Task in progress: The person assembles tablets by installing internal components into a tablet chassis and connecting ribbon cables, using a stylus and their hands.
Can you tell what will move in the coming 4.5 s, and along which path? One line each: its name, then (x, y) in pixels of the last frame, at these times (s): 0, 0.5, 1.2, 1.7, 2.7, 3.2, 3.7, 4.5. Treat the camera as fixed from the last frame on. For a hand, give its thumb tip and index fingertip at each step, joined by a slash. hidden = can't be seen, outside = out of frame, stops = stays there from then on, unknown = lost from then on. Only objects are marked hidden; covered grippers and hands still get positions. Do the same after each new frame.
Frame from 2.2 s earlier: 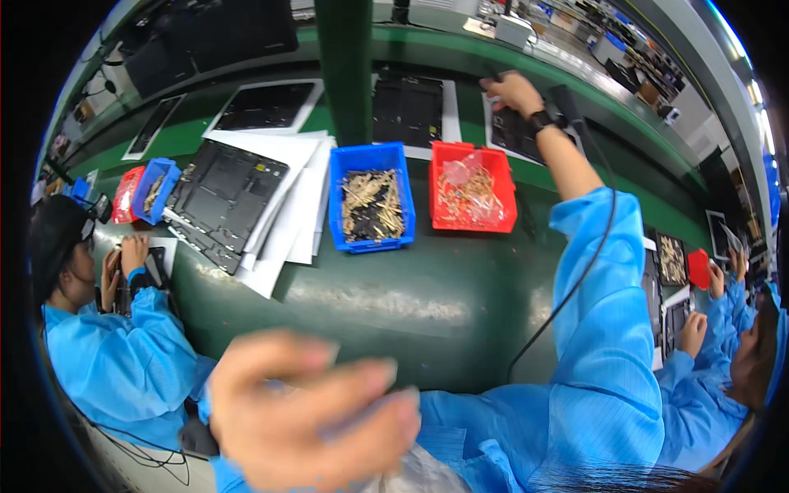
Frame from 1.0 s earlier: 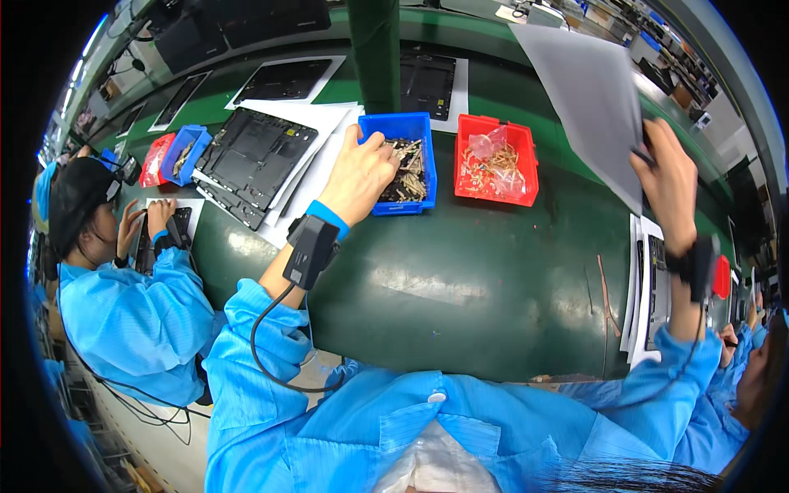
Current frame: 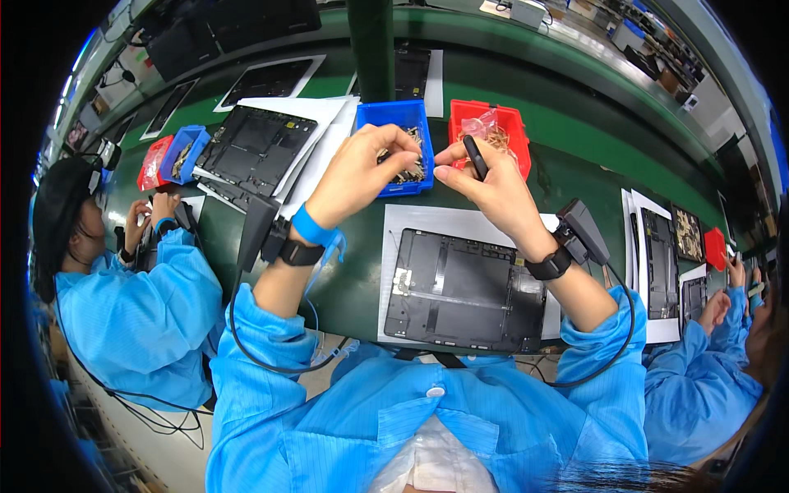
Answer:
black stylus: (476, 158) (483, 173) (507, 195) (491, 263) (512, 168) (515, 142) (509, 126) (512, 184)
thin gold and black flex strip: (420, 158) (442, 186) (462, 200) (469, 188) (485, 141) (484, 138) (474, 141) (478, 151)
left hand: (413, 157)/(410, 153) (434, 190)/(426, 183) (448, 207)/(456, 197) (466, 214)/(464, 210) (477, 155)/(475, 158) (476, 145)/(471, 149) (471, 150)/(466, 152) (471, 164)/(469, 143)
right hand: (441, 174)/(445, 162) (446, 193)/(449, 190) (466, 208)/(466, 205) (489, 228)/(491, 214) (498, 167)/(502, 149) (489, 148)/(488, 134) (501, 136)/(497, 113) (483, 161)/(489, 147)

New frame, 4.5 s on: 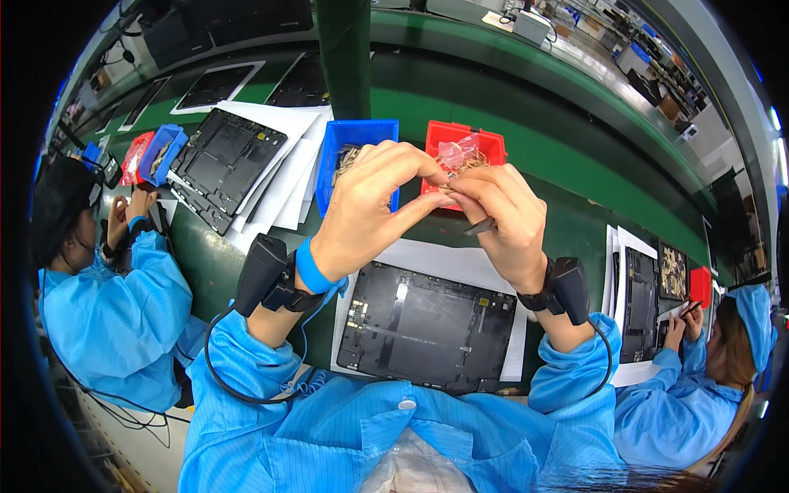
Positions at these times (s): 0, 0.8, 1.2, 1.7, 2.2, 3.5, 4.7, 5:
black stylus: (481, 227) (492, 221) (481, 226) (484, 232) (497, 155) (466, 304) (436, 273) (437, 275)
thin gold and black flex strip: (446, 187) (449, 194) (448, 205) (450, 263) (437, 230) (400, 273) (398, 267) (401, 267)
left hand: (438, 200)/(437, 178) (441, 203)/(440, 194) (435, 207)/(432, 200) (447, 242)/(448, 243) (417, 217)/(420, 218) (366, 253)/(372, 252) (373, 294)/(388, 273) (375, 292)/(393, 272)
right hand: (452, 197)/(458, 184) (451, 209)/(456, 192) (445, 220)/(449, 200) (452, 249)/(453, 224) (473, 160)/(487, 155) (446, 297)/(446, 286) (415, 275)/(420, 265) (415, 275)/(420, 265)

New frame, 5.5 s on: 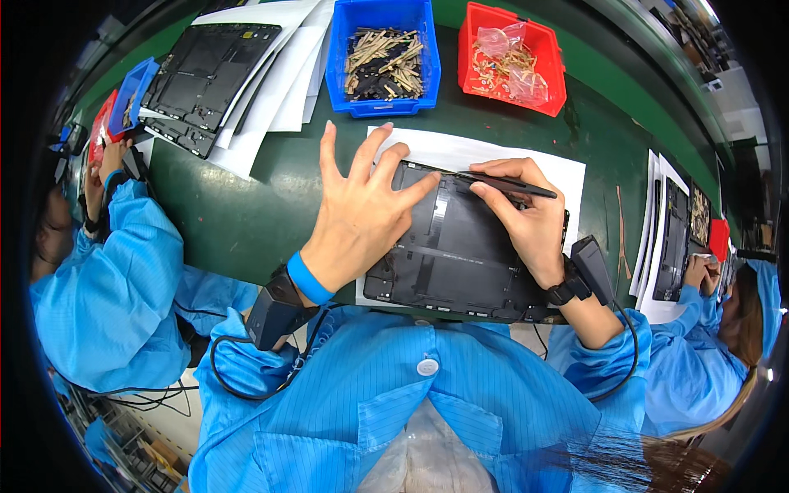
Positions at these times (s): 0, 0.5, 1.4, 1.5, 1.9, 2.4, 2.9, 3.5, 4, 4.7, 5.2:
black stylus: (505, 184) (501, 182) (498, 193) (498, 194) (499, 191) (495, 194) (518, 194) (512, 193) (510, 196) stops
thin gold and black flex strip: (449, 174) (448, 174) (449, 176) (449, 175) (449, 176) (452, 177) (460, 179) (459, 177) (463, 179) stops
right hand: (476, 187)/(482, 172) (473, 183)/(477, 170) (469, 190)/(475, 177) (469, 191)/(475, 178) (469, 192)/(476, 178) (467, 192)/(473, 178) (489, 193)/(501, 181) (485, 189)/(493, 178) (482, 192)/(491, 180) stops

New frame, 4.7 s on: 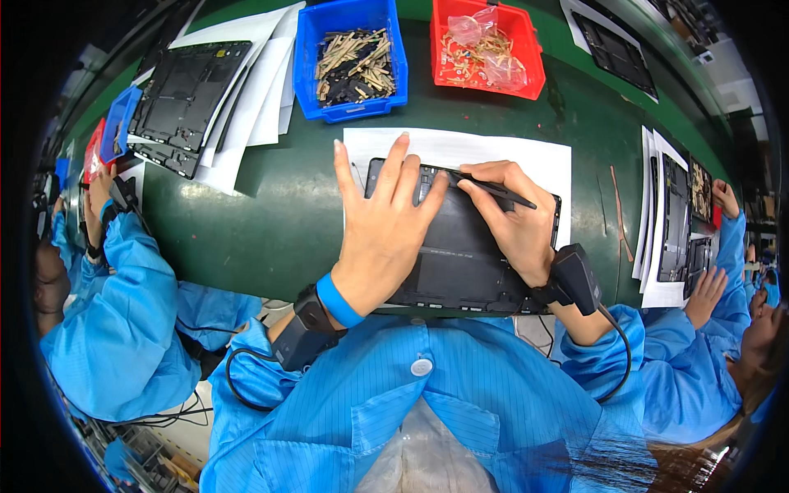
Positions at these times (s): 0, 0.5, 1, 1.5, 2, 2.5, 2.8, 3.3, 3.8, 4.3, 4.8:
black stylus: (494, 190) (493, 190) (482, 228) (475, 246) (490, 215) (497, 199) (499, 199) (497, 206) (495, 188) (464, 156) (443, 187)
left hand: (408, 209)/(436, 179) (405, 213)/(438, 178) (411, 182)/(427, 161) (443, 173)/(452, 166) (424, 177)/(425, 168) (480, 24)/(501, 1) (437, 160)/(438, 154) (438, 172)/(438, 164) (393, 179)/(406, 164) (412, 210)/(434, 178) (391, 209)/(411, 172)
right hand: (465, 187)/(473, 172) (465, 189)/(472, 175) (469, 217)/(468, 206) (462, 237)/(460, 226) (466, 211)/(471, 203) (469, 192)/(481, 185) (470, 190)/(481, 183) (472, 195)/(488, 188) (480, 182)/(473, 164) (445, 164)/(449, 153) (438, 175)/(441, 162)

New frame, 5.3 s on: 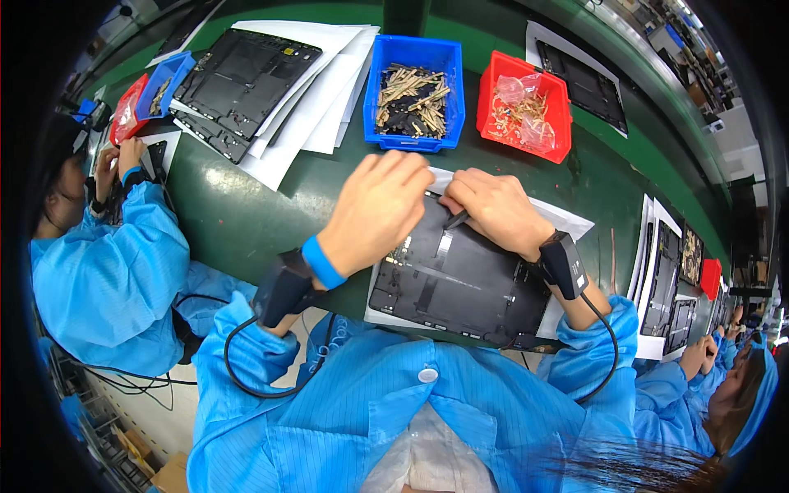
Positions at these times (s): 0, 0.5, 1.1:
black stylus: (457, 219) (539, 213) (526, 232)
right hand: (454, 210)/(457, 199) (530, 212)/(533, 198) (529, 220)/(528, 215)

